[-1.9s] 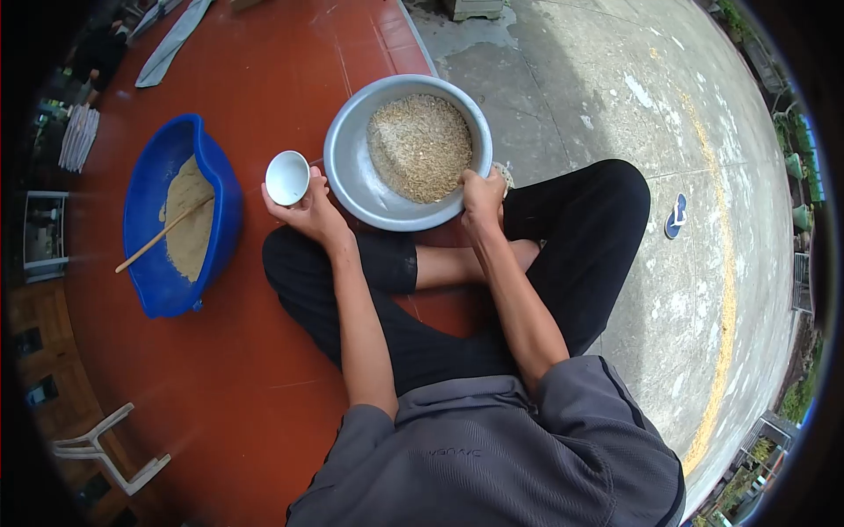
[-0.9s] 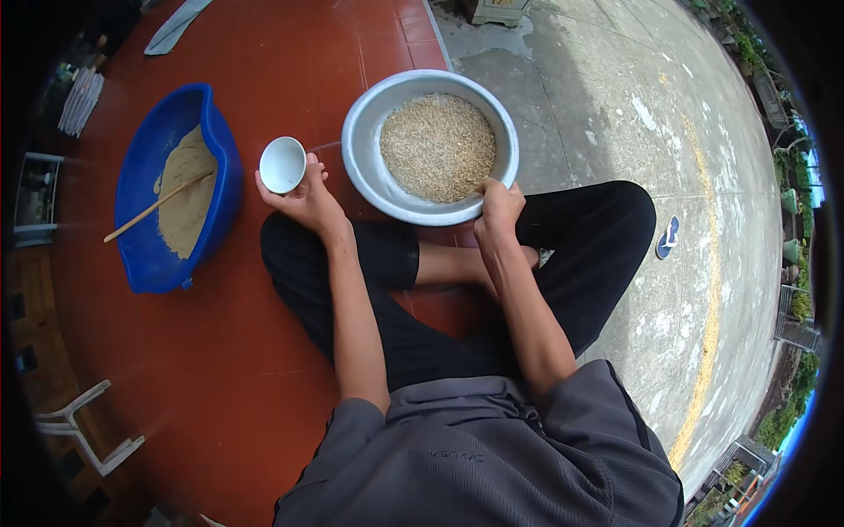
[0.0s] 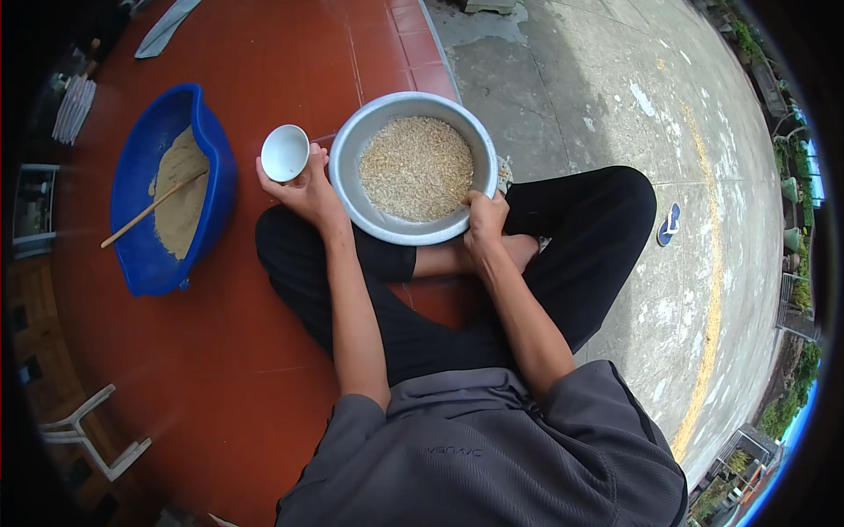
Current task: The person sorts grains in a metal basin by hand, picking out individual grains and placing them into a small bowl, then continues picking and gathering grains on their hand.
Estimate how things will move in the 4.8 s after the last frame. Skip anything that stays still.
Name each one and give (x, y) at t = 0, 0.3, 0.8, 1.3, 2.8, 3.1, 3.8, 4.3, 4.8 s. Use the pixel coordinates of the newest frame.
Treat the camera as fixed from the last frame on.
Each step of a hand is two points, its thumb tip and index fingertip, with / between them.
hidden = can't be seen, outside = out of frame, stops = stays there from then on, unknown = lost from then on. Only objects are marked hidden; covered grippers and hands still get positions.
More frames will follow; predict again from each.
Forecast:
small white bowl: (285, 153) (361, 133) (387, 142) (392, 142) (423, 145) stops
left hand: (315, 145)/(265, 155) (391, 144)/(340, 119) (410, 155)/(366, 125) (417, 155)/(371, 123) (437, 166)/(410, 120) unknown
right hand: (465, 197)/(469, 185) (474, 182)/(484, 164) (460, 189)/(443, 153) (460, 161)/(455, 160) (475, 159)/(468, 156) (464, 160)/(462, 155) (447, 141)/(444, 137) (467, 143)/(461, 137) (457, 166)/(453, 160)

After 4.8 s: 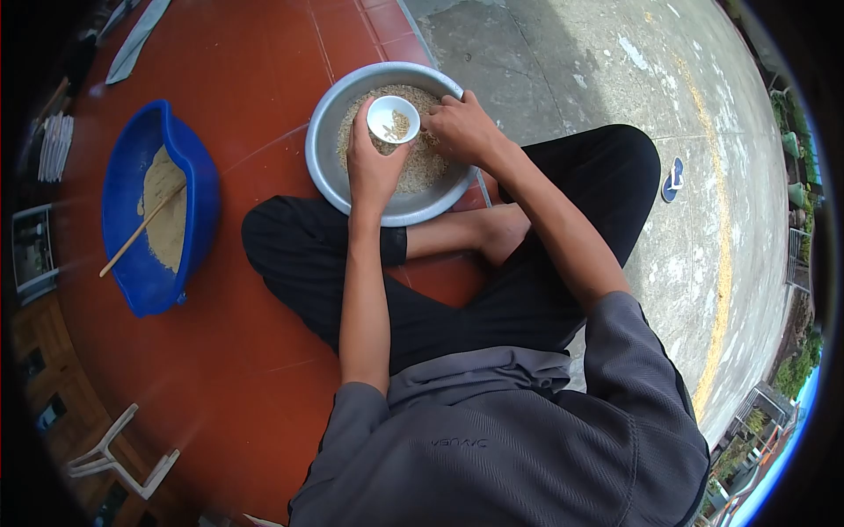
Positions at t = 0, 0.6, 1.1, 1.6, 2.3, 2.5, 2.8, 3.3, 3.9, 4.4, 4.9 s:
right hand: (439, 138)/(435, 132) (440, 115)/(441, 117) (438, 86)/(440, 82) (452, 135)/(444, 129) (449, 132)/(447, 136) (431, 128)/(429, 126) (437, 123)/(433, 116) (447, 136)/(451, 142) (413, 110)/(416, 103) (452, 137)/(440, 125) (448, 136)/(444, 139)

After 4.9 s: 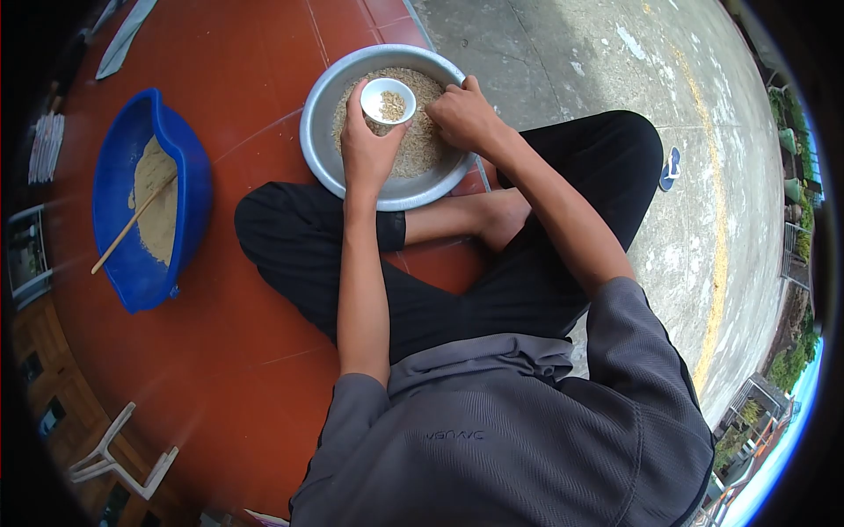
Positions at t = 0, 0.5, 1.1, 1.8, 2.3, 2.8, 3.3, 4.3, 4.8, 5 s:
small white bowl: (388, 103) (389, 103) (389, 103) (385, 99) (383, 99) (380, 99) (380, 99) (321, 97) (312, 99) (308, 101)
left hand: (409, 120)/(369, 80) (408, 121)/(370, 80) (409, 122)/(370, 81) (406, 117)/(363, 83) (403, 117)/(361, 82) (401, 116)/(357, 83) (403, 116)/(357, 83) (354, 103)/(294, 90) (344, 103)/(281, 96) (345, 104)/(280, 98)
right hand: (447, 120)/(443, 122) (448, 117)/(440, 117) (441, 122)/(439, 123) (422, 95)/(425, 89) (433, 90)/(427, 82) (431, 127)/(425, 112) (438, 120)/(432, 119) (451, 91)/(450, 60) (444, 105)/(438, 89) (441, 112)/(432, 90)

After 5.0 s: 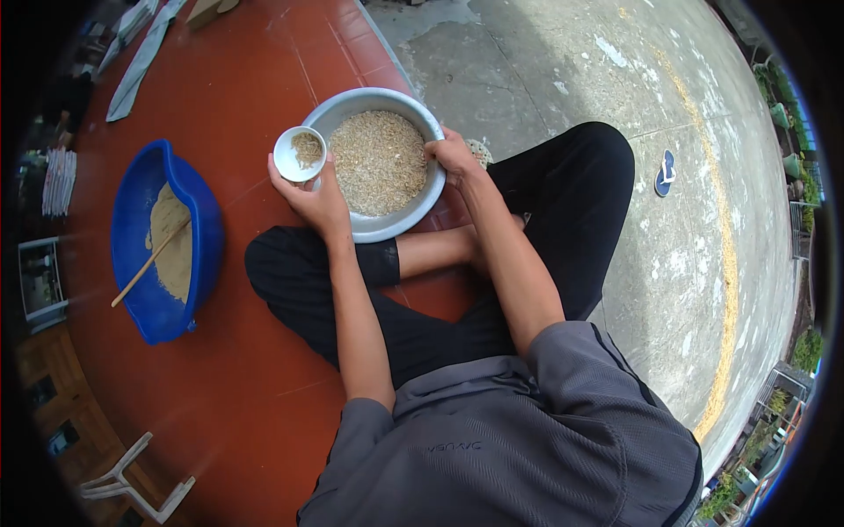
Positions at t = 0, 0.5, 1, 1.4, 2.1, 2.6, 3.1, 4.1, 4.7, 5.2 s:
metal basin of grains: (369, 165) (402, 108) (410, 95) (389, 118) (390, 110) (405, 100) (391, 109) (374, 167) stops
small white bowl: (299, 154) (272, 182) (278, 181) (274, 187) (276, 182) (271, 190) (269, 189) (269, 188) (335, 159) (340, 156)
left hand: (331, 154)/(275, 152) (300, 178)/(247, 189) (302, 177)/(252, 187) (298, 178)/(252, 192) (302, 175)/(253, 188) (297, 181)/(249, 199) (296, 179)/(248, 197) (296, 180)/(247, 195) (361, 165)/(306, 150) (365, 165)/(314, 147)
right hand: (423, 152)/(414, 131) (442, 144)/(445, 118) (447, 139)/(457, 114) (439, 144)/(443, 118) (441, 144)/(450, 122) (451, 135)/(460, 113) (444, 141)/(452, 119) (433, 153)/(423, 129) (399, 159)/(391, 139) (391, 163)/(388, 151)

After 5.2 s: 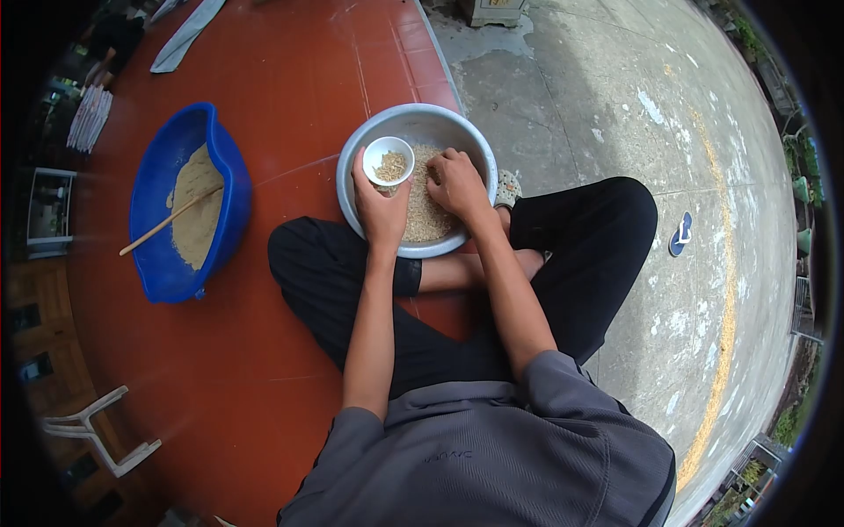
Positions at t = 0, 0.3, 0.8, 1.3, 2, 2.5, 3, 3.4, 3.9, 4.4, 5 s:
small white bowl: (388, 162) (390, 161) (392, 163) (379, 165) (345, 201) (348, 191) (349, 191) (361, 189) (374, 187) stops
left hand: (411, 176)/(365, 147) (412, 175)/(365, 146) (414, 176)/(369, 147) (403, 177)/(355, 152) (372, 207)/(314, 198) (374, 199)/(317, 189) (374, 200)/(318, 188) (382, 203)/(331, 181) (388, 204)/(348, 174) stops
right hand: (432, 179)/(431, 167) (436, 178)/(435, 171) (438, 163)/(437, 157) (417, 128)/(415, 117) (406, 163)/(376, 163) (437, 164)/(401, 160) (427, 174)/(395, 166) (426, 173)/(404, 171) (422, 168)/(417, 169) (381, 171)/(369, 168) (445, 189)/(419, 165)

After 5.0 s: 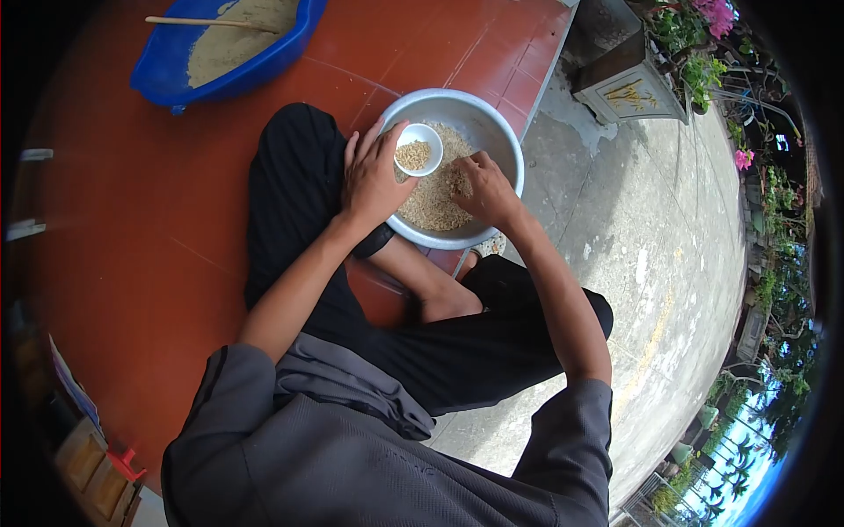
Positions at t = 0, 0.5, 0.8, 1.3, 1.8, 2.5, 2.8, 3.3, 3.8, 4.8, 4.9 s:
right hand: (459, 197)/(458, 161) (454, 194)/(455, 172) (459, 191)/(457, 179) (460, 159)/(459, 152) (465, 181)/(466, 168) (436, 224)/(435, 206) (438, 220)/(437, 212) (441, 203)/(442, 198) (457, 192)/(452, 178) (441, 217)/(440, 212) (443, 201)/(442, 195)

